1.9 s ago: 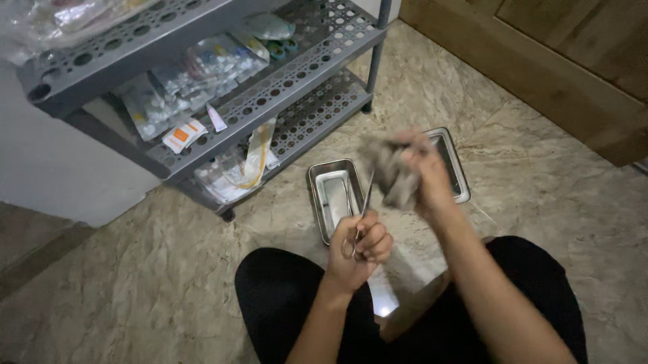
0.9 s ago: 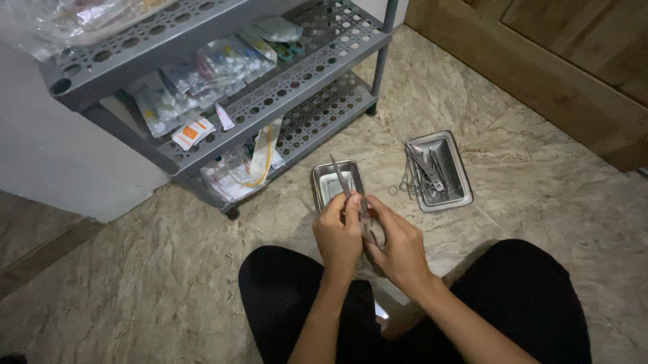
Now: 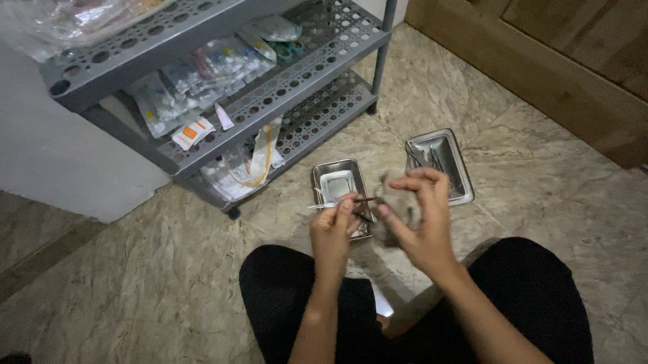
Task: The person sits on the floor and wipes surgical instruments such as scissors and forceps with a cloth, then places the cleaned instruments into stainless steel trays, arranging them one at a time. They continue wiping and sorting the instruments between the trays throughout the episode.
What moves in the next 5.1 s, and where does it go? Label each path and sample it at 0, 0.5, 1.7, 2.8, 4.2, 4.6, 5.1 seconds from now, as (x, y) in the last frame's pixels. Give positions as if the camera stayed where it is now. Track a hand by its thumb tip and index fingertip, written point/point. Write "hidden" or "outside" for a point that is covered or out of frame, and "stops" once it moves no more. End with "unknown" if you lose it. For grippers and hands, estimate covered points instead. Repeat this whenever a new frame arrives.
grey-brown cloth: (398, 210) (401, 215) (391, 225) (377, 228) (439, 238) (439, 240) (453, 235)
steel surgical scissors: (344, 205) (336, 201) (360, 196) (340, 193) (441, 172) (442, 171) (447, 164)
left hand: (348, 203)/(357, 199) (319, 195)/(333, 193) (355, 192)/(358, 197) (330, 192)/(339, 189) (422, 198)/(425, 191) (423, 194)/(424, 188) (390, 191)/(393, 183)
right hand: (379, 214)/(391, 185) (390, 210)/(392, 189) (387, 220)/(377, 198) (357, 224)/(360, 215) (433, 190)/(436, 188) (433, 203)/(441, 195) (447, 201)/(448, 195)

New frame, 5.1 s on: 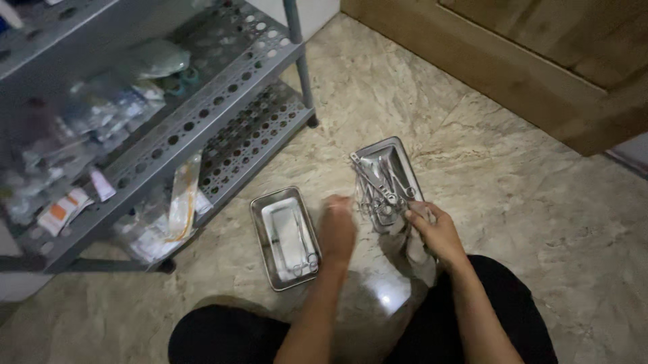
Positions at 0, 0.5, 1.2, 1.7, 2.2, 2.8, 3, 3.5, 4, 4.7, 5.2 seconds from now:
grey-brown cloth: (417, 248) (395, 255) (311, 245) (217, 132) (198, 96) (326, 191) (357, 223) (363, 237) (343, 231) (363, 244) (329, 282)
plastic syringe: (277, 246) (273, 243) (239, 229) (141, 121) hidden hidden hidden hidden hidden hidden hidden
steel ring-handled forceps: (303, 244) (303, 244) (303, 244) (303, 244) (303, 244) (303, 244) (303, 244) (296, 238) (307, 252) (262, 268) (260, 284)
left hand: (347, 207)/(349, 197) (291, 232)/(275, 222) (285, 229)/(256, 213) (193, 120)/(174, 103) (187, 106)/(174, 87) (318, 249)/(310, 231) (317, 238)/(310, 233) (299, 232)/(297, 231) (332, 249)/(335, 238) (294, 229)/(289, 228) (295, 236)/(291, 236)
right hand: (406, 212)/(408, 204) (378, 233)/(380, 225) (299, 250)/(294, 229) (208, 142)/(208, 116) (187, 98)/(198, 83) (312, 150)/(319, 156) (346, 187)/(350, 183) (356, 210)/(357, 205) (334, 221)/(333, 205) (351, 247)/(346, 226) (325, 291)/(322, 262)

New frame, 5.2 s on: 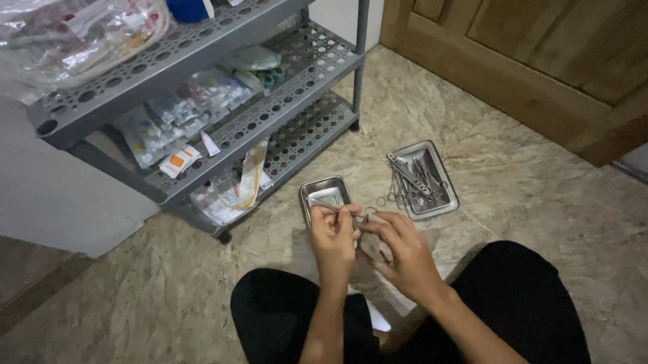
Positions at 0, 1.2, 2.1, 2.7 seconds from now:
grey-brown cloth: (377, 246) (401, 229) (384, 236) (391, 235)
steel ring-handled forceps: (344, 211) (335, 214) (362, 211) (380, 210)
left hand: (346, 209)/(341, 210) (339, 207)/(342, 209) (364, 210)/(363, 217) (377, 204)/(368, 214)
right hand: (371, 256)/(372, 227) (390, 232)/(392, 211) (381, 244)/(379, 210) (378, 242)/(386, 215)

